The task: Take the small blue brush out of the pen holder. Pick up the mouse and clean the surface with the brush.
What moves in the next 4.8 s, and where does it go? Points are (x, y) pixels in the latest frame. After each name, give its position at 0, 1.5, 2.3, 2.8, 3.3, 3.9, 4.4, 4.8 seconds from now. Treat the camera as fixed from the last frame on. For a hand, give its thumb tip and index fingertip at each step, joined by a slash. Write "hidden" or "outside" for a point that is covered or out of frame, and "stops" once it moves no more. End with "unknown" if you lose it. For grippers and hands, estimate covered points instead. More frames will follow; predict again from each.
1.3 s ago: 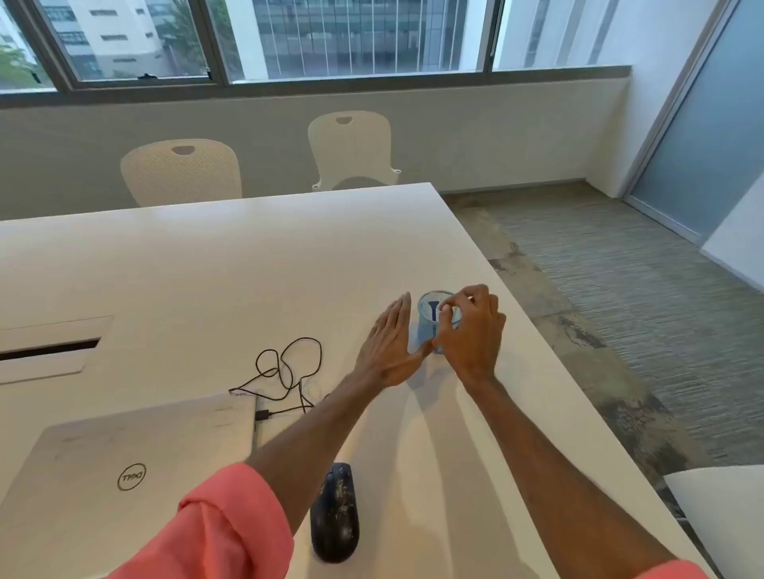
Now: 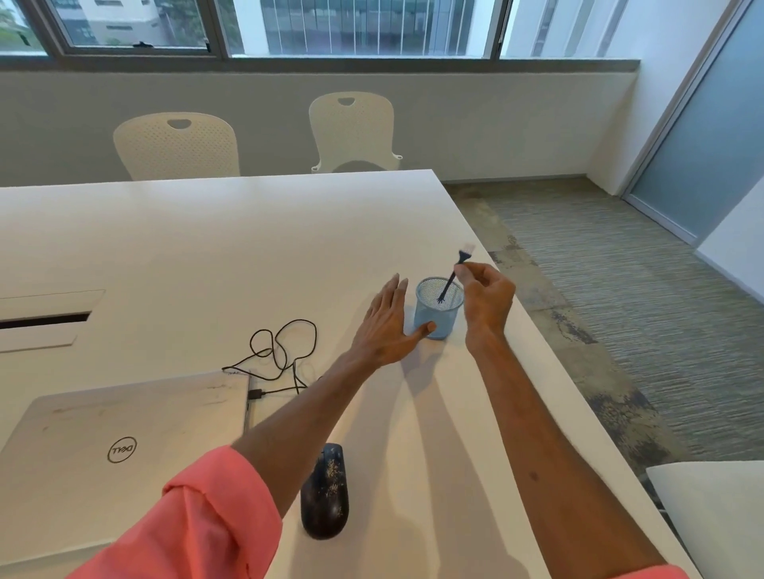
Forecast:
small blue brush: (454, 275) (383, 440) (374, 455) (396, 471) outside outside outside outside
black wired mouse: (323, 492) (323, 492) (324, 489) (332, 523) outside outside outside outside
left hand: (432, 321)/(400, 277) (338, 562)/(300, 433) (344, 551)/(315, 440) outside/(325, 468) outside outside outside outside
right hand: (461, 267)/(459, 269) (400, 453)/(396, 456) (394, 462)/(391, 472) (421, 476)/(418, 483) outside outside outside outside

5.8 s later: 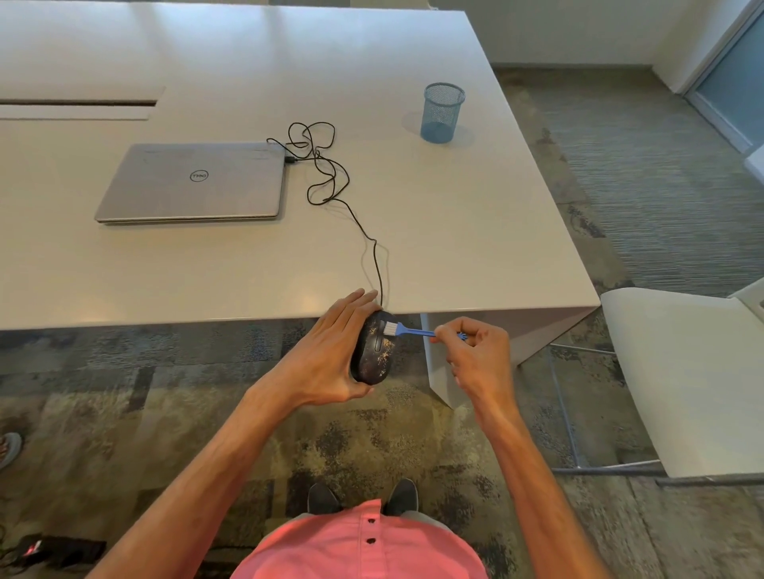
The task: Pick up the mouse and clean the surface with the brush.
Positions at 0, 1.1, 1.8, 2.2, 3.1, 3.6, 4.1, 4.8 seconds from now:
small blue brush: (421, 333) (423, 339) (412, 345) (414, 343) (423, 354) (410, 354) (402, 356) (419, 353)
black wired mouse: (374, 347) (374, 345) (374, 339) (373, 336) (367, 325) (368, 323) (365, 322) (360, 332)
left hand: (382, 385)/(376, 297) (382, 385)/(374, 294) (385, 379)/(373, 289) (384, 376)/(370, 288) (380, 367)/(363, 281) (382, 366)/(364, 280) (379, 366)/(356, 279) (376, 376)/(352, 290)
right hand: (441, 329)/(434, 339) (442, 333)/(435, 345) (429, 340)/(423, 352) (432, 338)/(427, 350) (436, 349)/(430, 361) (427, 349)/(422, 361) (420, 352)/(414, 363) (434, 351)/(427, 361)

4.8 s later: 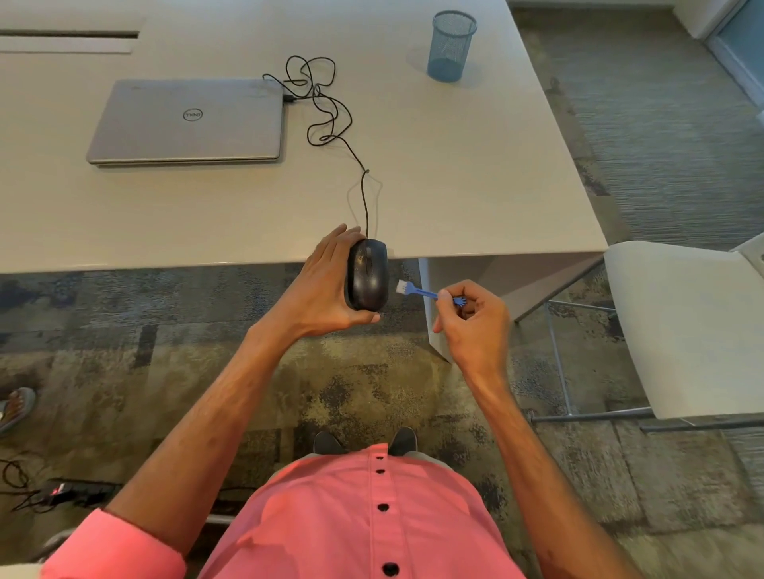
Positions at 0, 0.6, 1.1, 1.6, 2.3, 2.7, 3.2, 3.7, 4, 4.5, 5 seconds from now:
small blue brush: (427, 294) (393, 272) (399, 268) (417, 267) (390, 291) (374, 286) (372, 291) (372, 282) (390, 254) (388, 262) (368, 284)
black wired mouse: (368, 275) (366, 276) (369, 265) (376, 257) (378, 254) (372, 252) (374, 249) (373, 250) (375, 251) stops
left hand: (383, 317)/(359, 232) (380, 317)/(359, 233) (387, 307)/(359, 226) (387, 297)/(364, 219) (398, 293)/(361, 223) (395, 289)/(356, 222) (394, 286)/(355, 216) (395, 285)/(353, 216) (399, 285)/(357, 214) (403, 289)/(359, 219) (396, 290)/(360, 220)
right hand: (442, 292)/(435, 301) (407, 274)/(399, 273) (413, 274)/(405, 267) (427, 271)/(427, 267) (393, 289)/(391, 294) (382, 283)/(382, 284) (376, 292)/(379, 292) (381, 285)/(382, 292) (401, 263)/(401, 261) (400, 268)/(401, 267) (382, 284)/(381, 290)

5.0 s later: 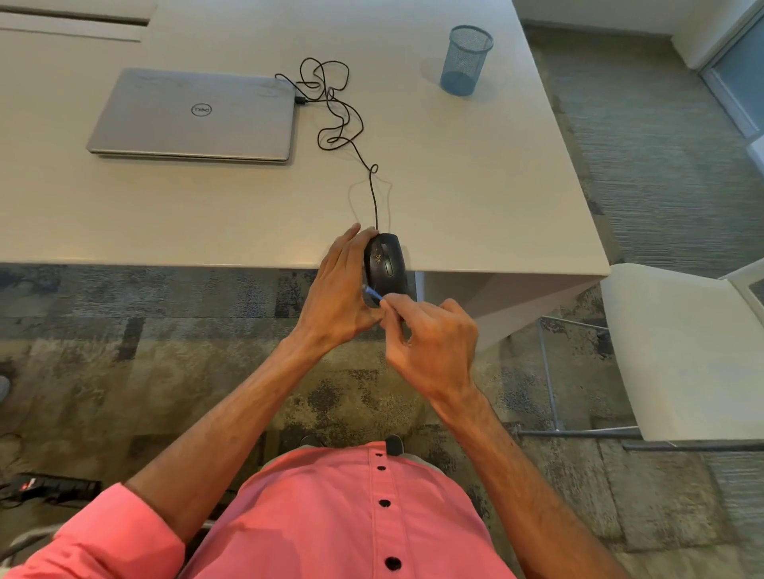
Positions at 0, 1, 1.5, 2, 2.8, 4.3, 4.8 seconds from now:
small blue brush: (377, 297) (373, 288) (384, 270) (372, 287) (392, 257) (403, 263) (399, 248)
right hand: (391, 299)/(390, 304) (386, 298)/(384, 296) (396, 280)/(397, 275) (387, 288)/(385, 291) (404, 262)/(404, 256) (416, 252)/(409, 267) (412, 236)/(405, 245)

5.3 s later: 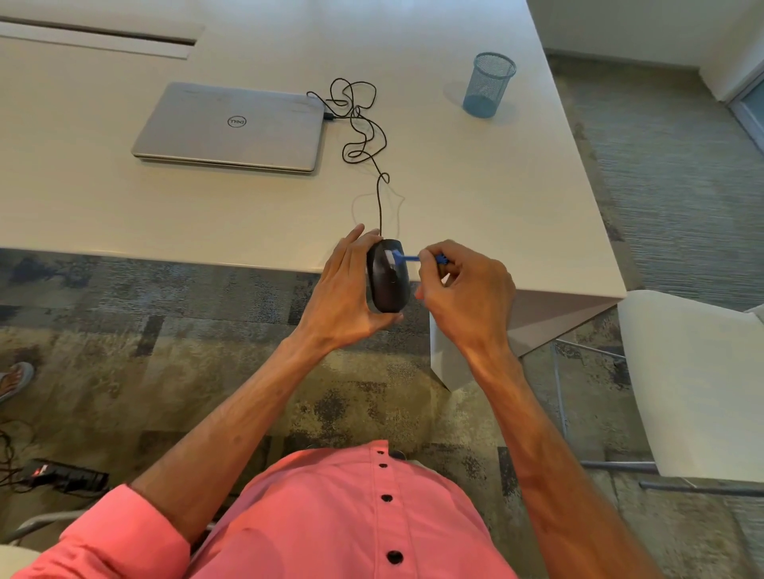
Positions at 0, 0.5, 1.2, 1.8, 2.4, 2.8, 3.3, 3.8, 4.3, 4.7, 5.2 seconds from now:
small blue brush: (414, 259) (408, 284) (404, 268) (385, 267) (413, 266) (400, 283) (400, 304) (431, 281) (425, 289) (423, 290) (417, 254)
left hand: (406, 314)/(371, 236) (401, 306)/(370, 232) (396, 307)/(364, 231) (394, 301)/(361, 230) (402, 308)/(367, 224) (406, 306)/(371, 234) (406, 307)/(370, 234) (404, 306)/(367, 233) (409, 303)/(370, 227) (409, 307)/(375, 226) (405, 314)/(368, 236)
right hand: (425, 248)/(420, 256) (416, 265)/(415, 283) (417, 257)/(411, 262) (404, 278)/(400, 272) (429, 263)/(423, 266) (414, 278)/(408, 277) (415, 303)/(415, 313) (442, 274)/(437, 287) (440, 277)/(431, 284) (435, 281)/(430, 282) (434, 246)/(424, 253)

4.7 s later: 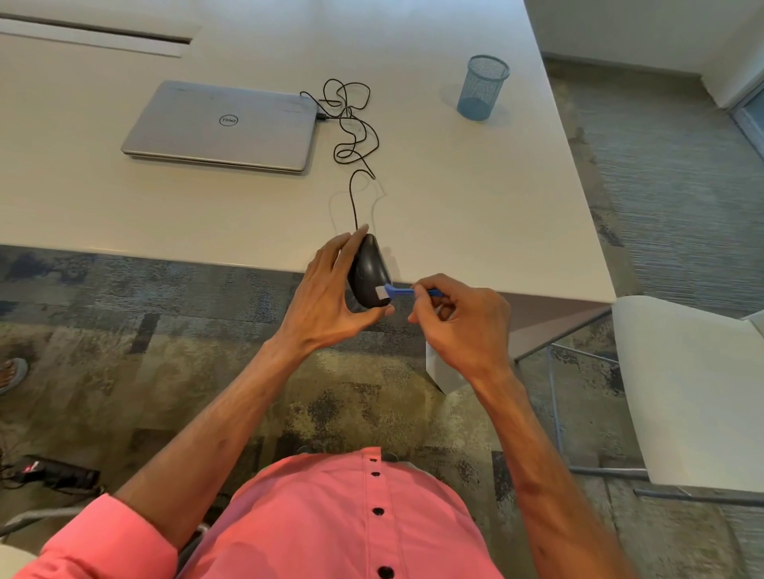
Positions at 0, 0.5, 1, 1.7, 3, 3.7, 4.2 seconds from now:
small blue brush: (406, 291) (399, 255) (394, 246) (387, 285) (395, 231) (371, 264) (378, 238)
black wired mouse: (369, 271) (367, 276) (369, 274) (362, 272) (356, 261) (347, 260) (349, 256)
left hand: (393, 308)/(361, 227) (390, 316)/(354, 237) (391, 311)/(358, 229) (383, 309)/(355, 228) (373, 299)/(348, 216) (366, 299)/(341, 217) (370, 295)/(345, 210)
right hand: (418, 283)/(413, 284) (416, 248)/(407, 255) (406, 240)/(399, 246) (404, 266)/(395, 285) (409, 221)/(399, 230) (384, 251)/(373, 270) (399, 227)/(388, 240)

